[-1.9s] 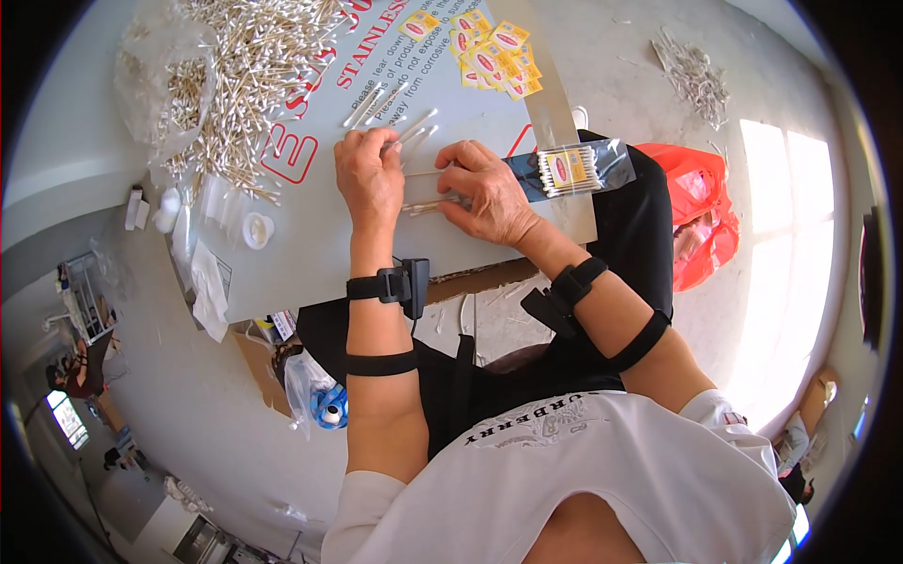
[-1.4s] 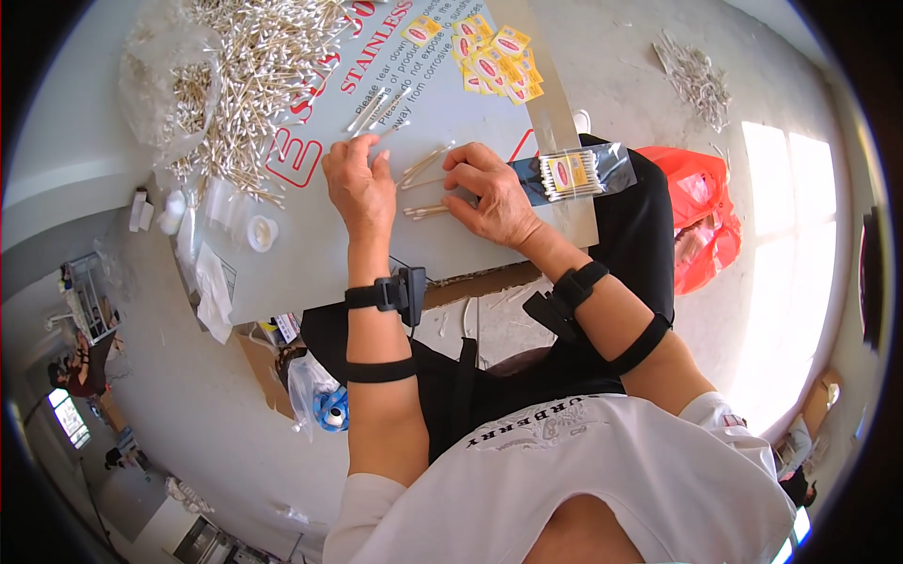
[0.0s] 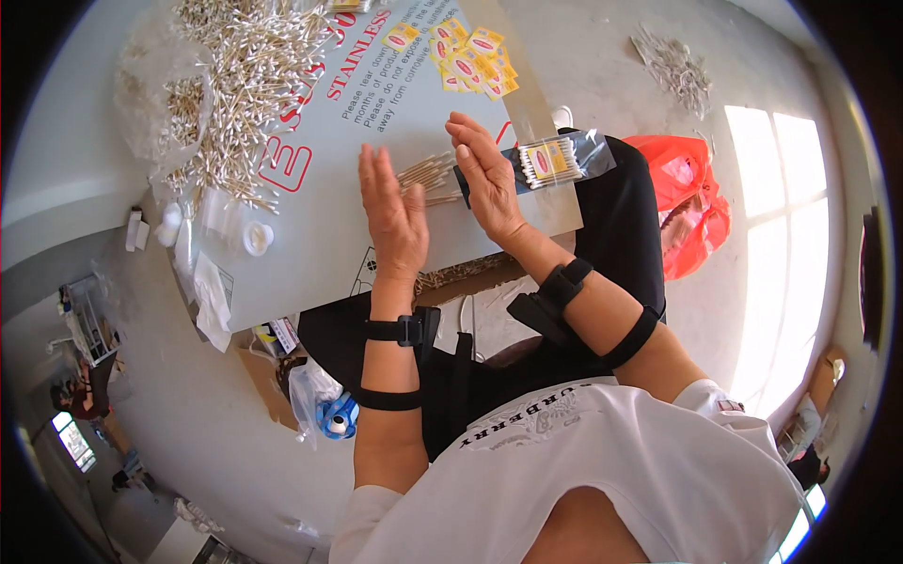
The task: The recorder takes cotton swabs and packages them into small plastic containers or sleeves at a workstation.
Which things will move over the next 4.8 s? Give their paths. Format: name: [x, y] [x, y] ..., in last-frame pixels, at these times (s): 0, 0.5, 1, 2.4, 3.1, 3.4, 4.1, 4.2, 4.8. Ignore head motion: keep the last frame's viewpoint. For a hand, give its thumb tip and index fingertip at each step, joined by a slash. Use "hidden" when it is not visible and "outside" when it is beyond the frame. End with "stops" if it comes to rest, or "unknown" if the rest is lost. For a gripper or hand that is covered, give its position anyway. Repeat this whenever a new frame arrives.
bunch of cotton swabs: [427, 179] [427, 181] [425, 176] [435, 174] [434, 189] [439, 189] [444, 194] [446, 196] [451, 189]
left hand: [430, 183]/[387, 146] [398, 181]/[365, 150] [418, 205]/[419, 198] [457, 201]/[413, 157] [408, 179]/[379, 152] [422, 189]/[389, 151] [428, 179]/[408, 148] [432, 175]/[413, 147] [473, 220]/[432, 174]
right hand: [459, 148]/[447, 129] [459, 144]/[447, 125] [462, 195]/[466, 192] [466, 148]/[469, 147] [454, 161]/[446, 139] [455, 201]/[453, 149] [447, 180]/[441, 146] [441, 182]/[438, 150] [476, 207]/[464, 166]

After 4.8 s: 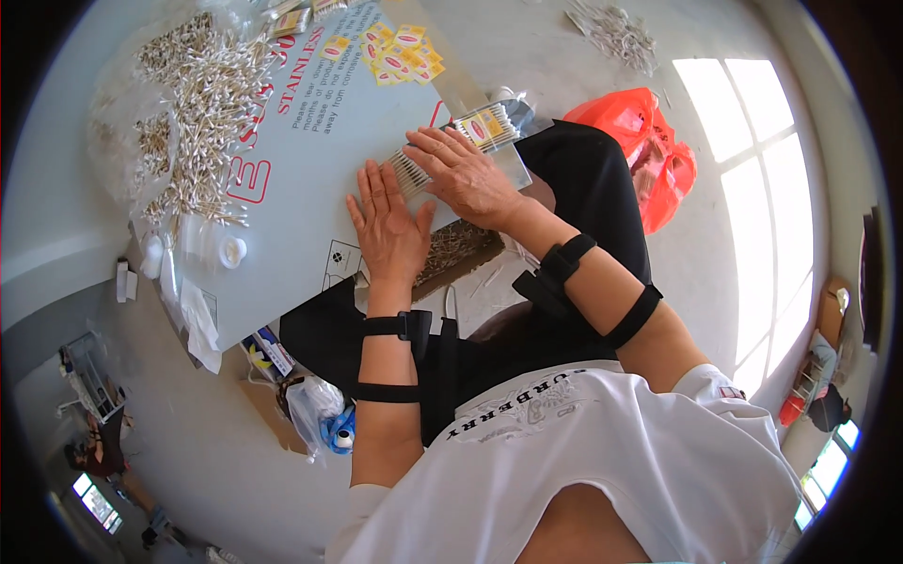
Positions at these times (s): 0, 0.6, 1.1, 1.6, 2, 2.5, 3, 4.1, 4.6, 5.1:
bunch of cotton swabs: [404, 175] [402, 181] [403, 185] [404, 182] [404, 177] [405, 176] [404, 177] [403, 172] [444, 149] [452, 145]
right hand: [429, 187]/[410, 150] [417, 195]/[398, 165] [428, 199]/[407, 169] [416, 182]/[401, 164] [416, 174]/[401, 166] [422, 175]/[407, 165] [417, 175]/[409, 160] [477, 156]/[476, 100] unknown

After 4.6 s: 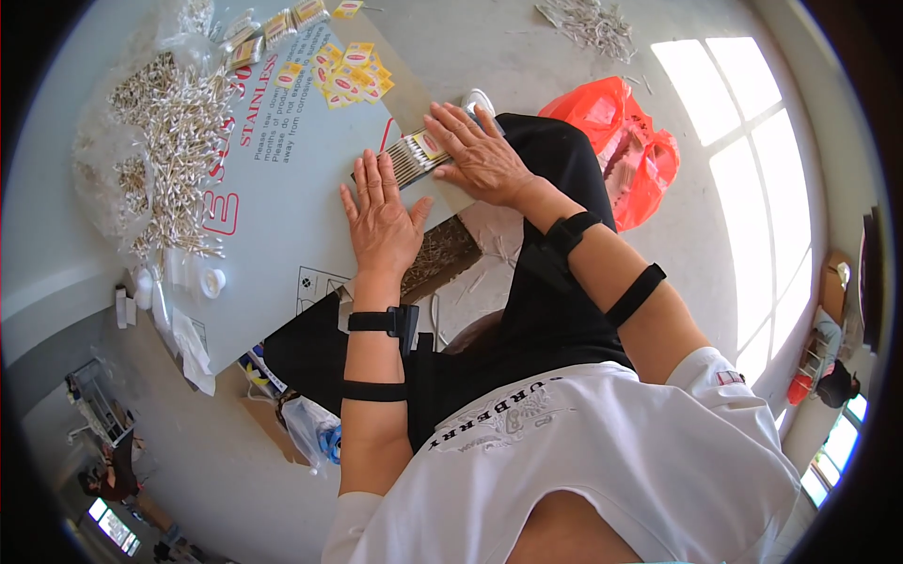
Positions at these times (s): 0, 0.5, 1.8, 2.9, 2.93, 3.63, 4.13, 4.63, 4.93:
left hand: [427, 198]/[381, 155] [439, 189]/[398, 146] [377, 153]/[355, 131] [376, 150]/[357, 126] [377, 149]/[358, 126] [378, 146]/[361, 124] [373, 151]/[349, 129] [373, 149]/[355, 126] [380, 146]/[360, 124]

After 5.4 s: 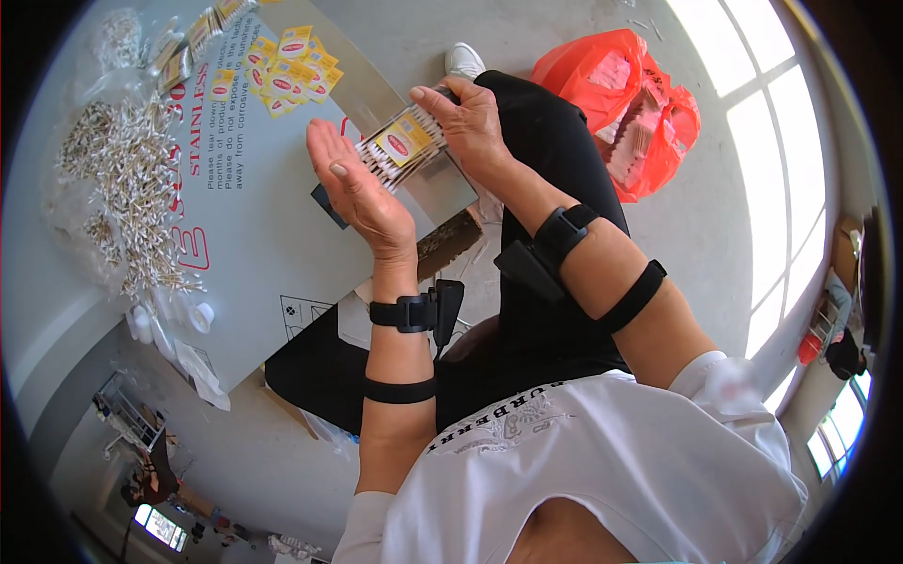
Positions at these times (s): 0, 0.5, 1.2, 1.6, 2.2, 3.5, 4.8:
bunch of cotton swabs: [384, 158] [391, 153] [400, 146] [402, 146] [405, 144] [409, 140] [410, 138]
right hand: [410, 92]/[420, 109] [410, 92]/[421, 110] [419, 84]/[421, 108] [409, 93]/[430, 110] [414, 88]/[428, 109] [429, 80]/[425, 103] [422, 85]/[431, 106]

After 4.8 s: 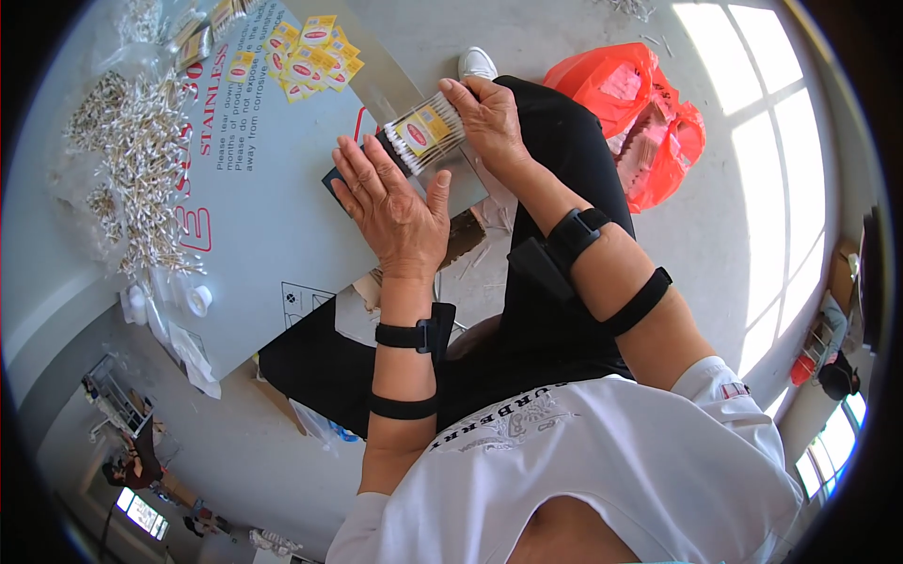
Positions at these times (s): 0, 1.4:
left hand: [452, 170]/[374, 134] [470, 181]/[392, 144]

